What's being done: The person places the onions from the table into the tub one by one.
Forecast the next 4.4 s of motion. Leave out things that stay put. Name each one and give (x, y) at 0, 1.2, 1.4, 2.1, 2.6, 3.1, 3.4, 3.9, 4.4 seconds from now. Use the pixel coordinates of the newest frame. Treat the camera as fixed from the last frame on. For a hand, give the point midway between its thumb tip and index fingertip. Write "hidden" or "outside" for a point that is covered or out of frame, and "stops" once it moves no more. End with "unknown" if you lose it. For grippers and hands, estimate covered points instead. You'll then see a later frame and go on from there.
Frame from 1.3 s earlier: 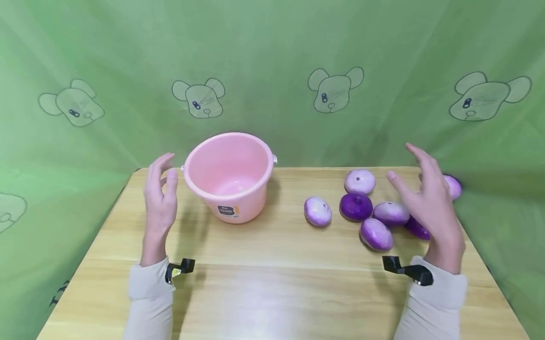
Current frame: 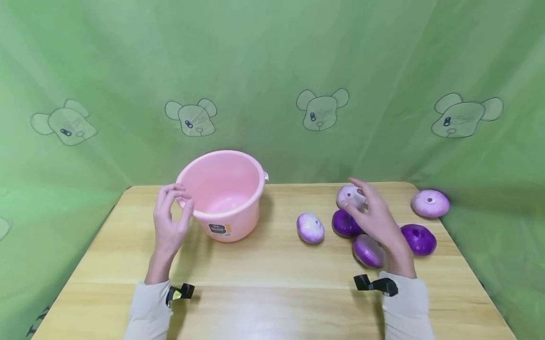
pale purple and white onion: (310, 229) (310, 229) (310, 229) (303, 232) (303, 229) (303, 230) (302, 229) (300, 226) (299, 224)
left hand: (206, 200) (208, 211) (211, 213) (208, 210) (206, 207) (209, 206) stops
right hand: (357, 190) (338, 202) (333, 203) (314, 221) (312, 219) (312, 224) (311, 225) stops

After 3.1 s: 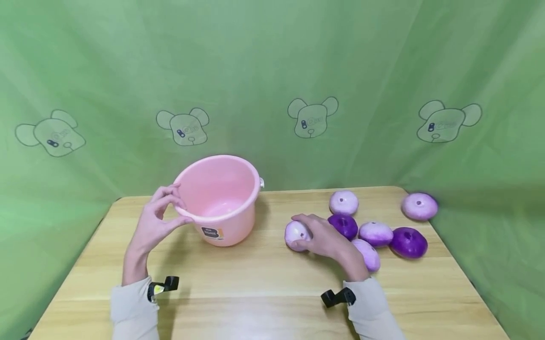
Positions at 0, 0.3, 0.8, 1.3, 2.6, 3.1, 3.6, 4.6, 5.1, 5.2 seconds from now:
pale purple and white onion: (297, 235) (296, 235) (295, 232) (293, 230) (299, 227) (302, 226) (304, 219) (304, 204) (298, 197) (296, 196)
right hand: (306, 230) (305, 230) (305, 227) (301, 228) (308, 222) (310, 222) (313, 216) (313, 201) (307, 194) (306, 194)

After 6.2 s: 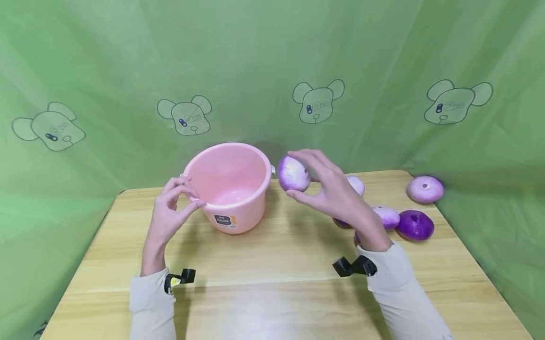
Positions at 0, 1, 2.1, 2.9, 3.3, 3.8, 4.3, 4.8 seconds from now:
pale purple and white onion: (294, 175) (276, 175) (245, 171) (240, 177) (242, 193) stops
right hand: (302, 174) (283, 175) (254, 171) (249, 177) (253, 180) (254, 184) (265, 182) (287, 183)

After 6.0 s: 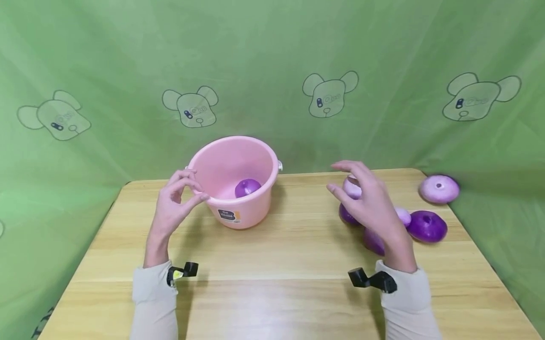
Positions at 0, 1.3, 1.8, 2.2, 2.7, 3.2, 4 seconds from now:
right hand: (343, 177) (357, 196) (357, 203) (356, 205) (353, 211) (353, 213) (352, 204)

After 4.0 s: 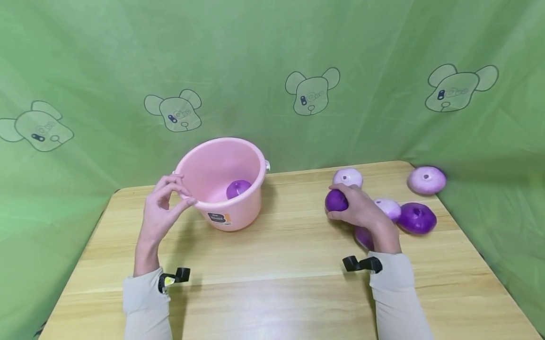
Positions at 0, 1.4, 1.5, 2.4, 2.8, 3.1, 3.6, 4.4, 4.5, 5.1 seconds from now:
dark purple onion: (337, 201) (338, 192) (339, 191) (337, 191) (330, 194) (326, 195) (320, 196) (308, 192) (304, 191) (285, 180)
right hand: (342, 200) (343, 189) (343, 189) (340, 188) (334, 191) (330, 192) (324, 192) (312, 189) (308, 188) (291, 178)

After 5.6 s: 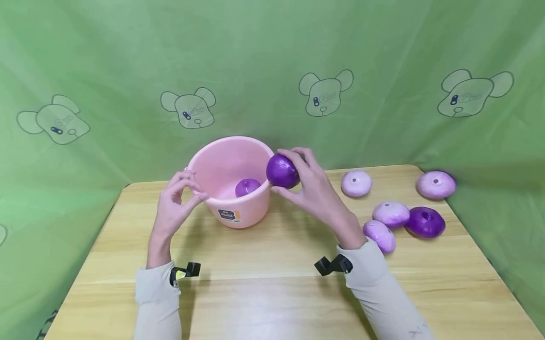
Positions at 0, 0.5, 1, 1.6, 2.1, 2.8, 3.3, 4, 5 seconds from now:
dark purple onion: (283, 171) (269, 165) (259, 160) (252, 167) (251, 168) (249, 171) (233, 195) hidden hidden
right hand: (290, 170) (278, 166) (268, 162) (260, 167) (259, 168) (256, 172) (260, 174) (263, 175) (299, 190)

